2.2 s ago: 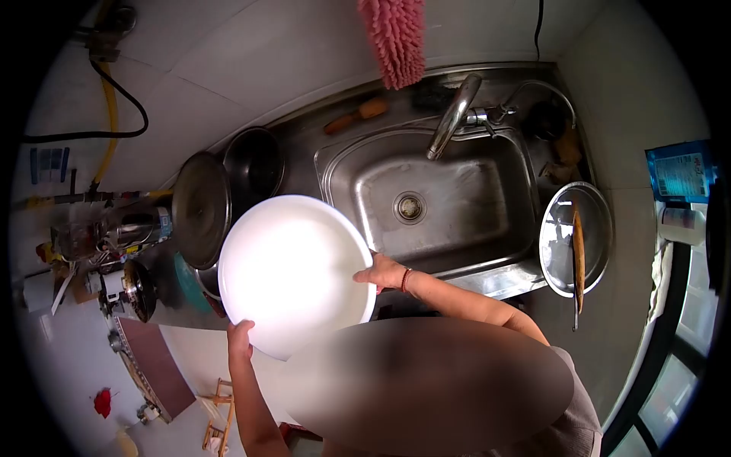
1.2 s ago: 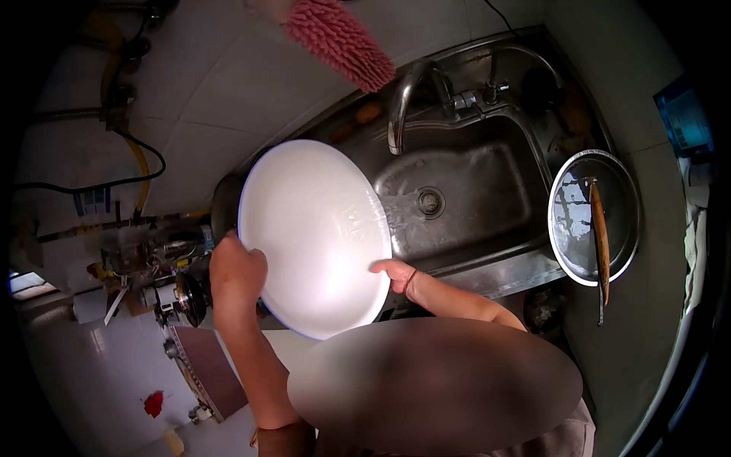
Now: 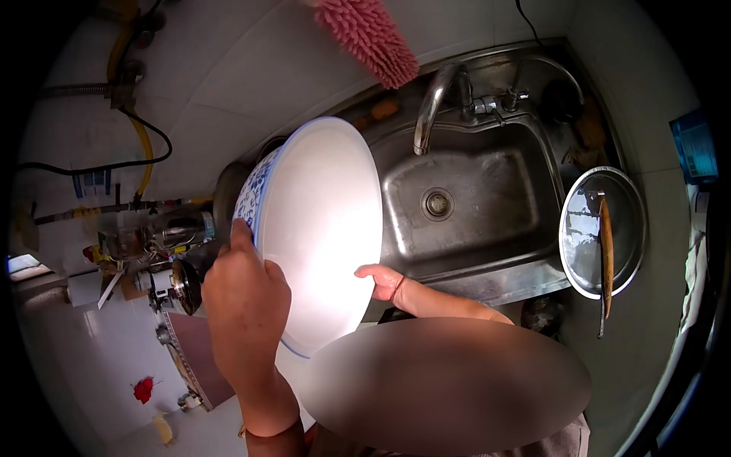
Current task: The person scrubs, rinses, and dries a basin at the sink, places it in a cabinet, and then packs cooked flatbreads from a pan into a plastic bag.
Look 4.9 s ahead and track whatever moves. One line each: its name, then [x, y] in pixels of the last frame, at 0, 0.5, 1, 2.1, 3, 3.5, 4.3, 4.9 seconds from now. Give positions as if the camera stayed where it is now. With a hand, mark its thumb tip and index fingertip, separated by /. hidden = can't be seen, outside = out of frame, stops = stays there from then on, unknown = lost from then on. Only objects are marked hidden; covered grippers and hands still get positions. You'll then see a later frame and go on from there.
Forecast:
white enamel basin with blue floral pattern: [312, 235] [318, 223] [294, 276] [291, 315] [291, 351] [268, 376] [197, 380] [221, 376]
left hand: [254, 266]/[237, 231] [270, 291]/[249, 250] [276, 320]/[253, 289] [357, 414]/[289, 363] [322, 439]/[278, 417] [296, 442]/[259, 427] [210, 414]/[191, 410] [233, 408]/[231, 405]
right hand: [356, 274]/[341, 268] [355, 274]/[341, 272] [330, 269]/[313, 266] [293, 270]/[285, 256] [297, 300]/[289, 277] [260, 332]/[253, 306] [207, 354]/[205, 343] [215, 342]/[217, 339]

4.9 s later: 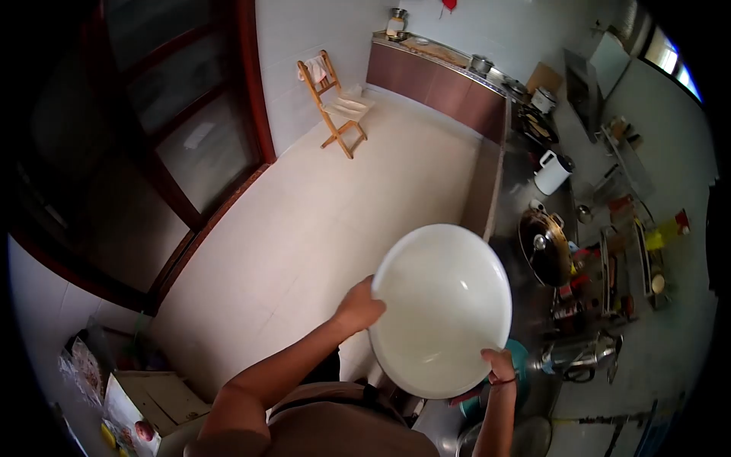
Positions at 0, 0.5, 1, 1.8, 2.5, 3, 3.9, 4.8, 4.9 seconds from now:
white enamel basin with blue floral pattern: [441, 311] [401, 203] [417, 135] [443, 91] [459, 80] [460, 74] [407, 32] [392, 19] [393, 20]
left hand: [380, 300]/[386, 279] [351, 189]/[353, 187] [383, 122]/[383, 124] [423, 74]/[425, 76] [441, 71]/[442, 74] [446, 66]/[446, 70] [410, 18]/[408, 19] [402, 7]/[400, 7] [403, 8]/[400, 8]
right hand: [484, 352]/[482, 342] [454, 238]/[456, 244] [453, 155]/[451, 160] [461, 111]/[459, 114] [474, 90]/[473, 91] [474, 81]/[474, 82] [409, 48]/[404, 48] [388, 35]/[384, 35] [389, 36]/[385, 36]

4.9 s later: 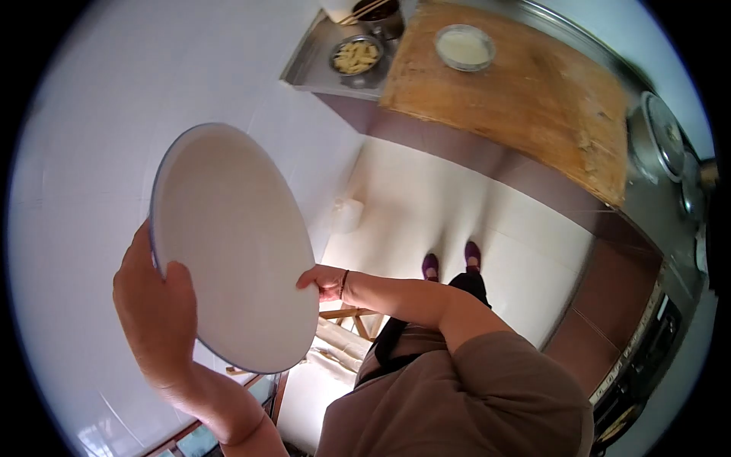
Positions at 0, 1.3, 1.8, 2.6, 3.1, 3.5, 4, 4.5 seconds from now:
white enamel basin with blue floral pattern: [234, 248] [581, 301] [585, 334] [569, 330] [565, 316] [557, 278] [536, 252] [536, 243]
brown cabinet door: [531, 183] [531, 183] [551, 193] [559, 193] [497, 213] [501, 223] stops
left hand: [161, 266]/[160, 223] [559, 278]/[558, 268] [581, 191]/[587, 187] [576, 184]/[586, 183] [511, 225]/[508, 227] [562, 231]/[568, 220] [530, 178]/[529, 179] [531, 168]/[531, 169]
right hand: [298, 287]/[286, 281] [584, 346]/[582, 337] [578, 376]/[579, 375] [563, 370]/[563, 368] [562, 352]/[559, 351] [553, 310]/[551, 308] [533, 284]/[534, 281] [535, 273]/[534, 269]

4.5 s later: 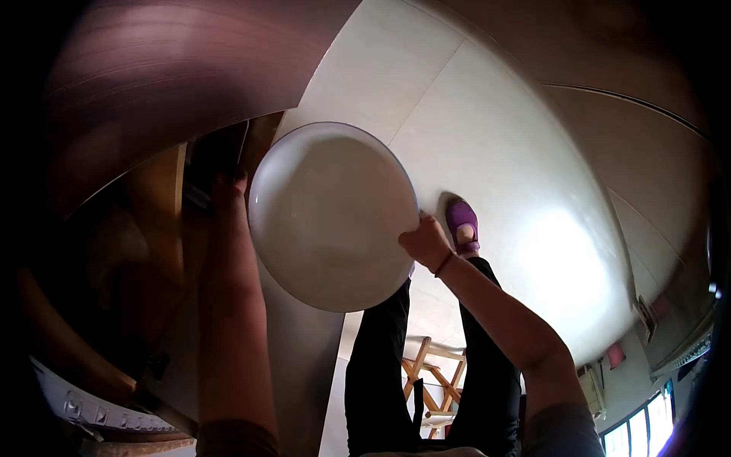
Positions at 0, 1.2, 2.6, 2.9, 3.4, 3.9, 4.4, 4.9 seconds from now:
white enamel basin with blue floral pattern: [333, 217] [372, 248] outside [610, 456] [614, 439] [620, 426] [643, 403] [656, 388]
left hand: [216, 167]/[221, 160] [287, 254]/[280, 255] outside outside [624, 440]/[624, 436] [627, 426]/[628, 422] [647, 403]/[648, 397] [657, 392]/[658, 386]
right hand: [405, 235]/[401, 218] [457, 272]/[459, 250] outside outside/[591, 454] [593, 448]/[593, 445] [605, 434]/[605, 431] [631, 412]/[631, 409] [647, 395]/[648, 391]

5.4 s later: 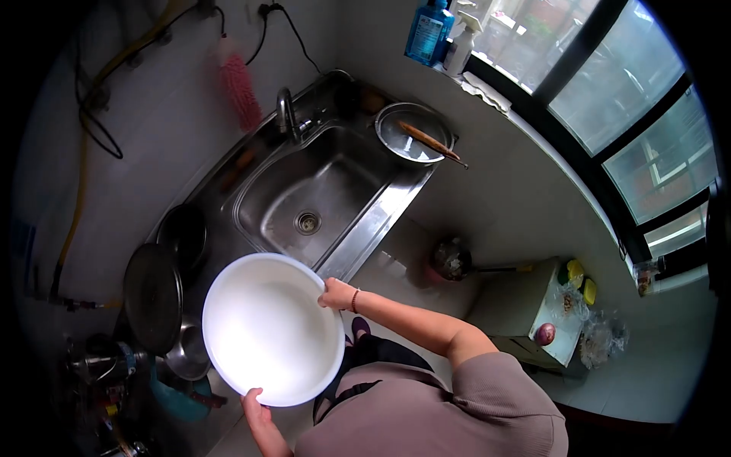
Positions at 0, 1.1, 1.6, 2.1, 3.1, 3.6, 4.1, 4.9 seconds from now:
white enamel basin with blue floral pattern: [273, 329] [276, 333] [275, 325] [268, 334] [264, 337] [263, 340] stops
white wiping cloth: [485, 93] [484, 91] [324, 222] [241, 295] [281, 371] [321, 283] [248, 404] [327, 308]
left hand: [260, 390]/[253, 376] [255, 391]/[258, 386] [254, 385]/[258, 382] [256, 385]/[260, 381] [255, 386]/[261, 382] [255, 387]/[259, 382] [257, 413]/[256, 390] [260, 391]/[261, 386]
right hand: [321, 302]/[322, 298] [503, 96]/[507, 96] [323, 175]/[318, 187] [265, 298]/[256, 300] [288, 372]/[285, 371] [312, 281]/[311, 280] [253, 394]/[245, 398] [338, 312]/[325, 308]

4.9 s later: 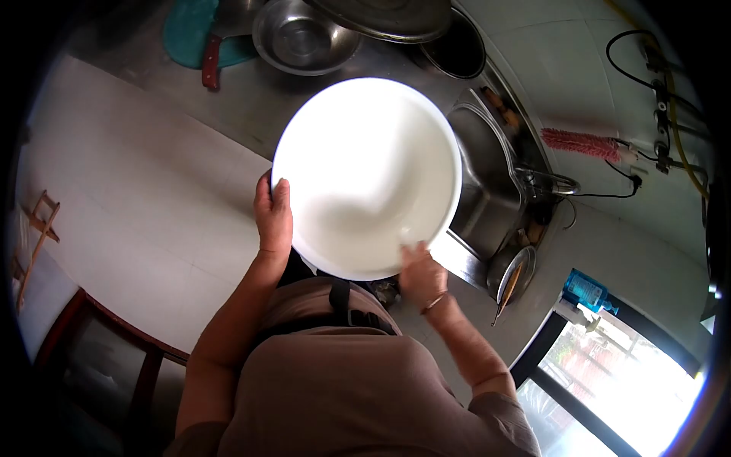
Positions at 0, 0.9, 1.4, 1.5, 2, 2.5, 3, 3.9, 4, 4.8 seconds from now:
white wiping cloth: [409, 250] [324, 203] [306, 164] [316, 138] [346, 241] [401, 167] [275, 192] [331, 236] [304, 197] [332, 239]
left hand: [284, 179]/[282, 170] [283, 180]/[282, 172] [283, 180]/[282, 172] [283, 180]/[281, 173] [282, 180]/[282, 173] [284, 179]/[283, 172] [246, 183]/[277, 172] [295, 191]/[287, 177] [296, 189]/[290, 174] [295, 188]/[301, 183]
right hand: [409, 266]/[408, 247] [332, 212]/[325, 212] [309, 185]/[302, 183] [318, 152]/[312, 148] [350, 241]/[350, 244] [399, 176]/[396, 164] [287, 179]/[278, 167] [337, 243]/[343, 231] [307, 211]/[309, 201] [338, 237]/[334, 226]

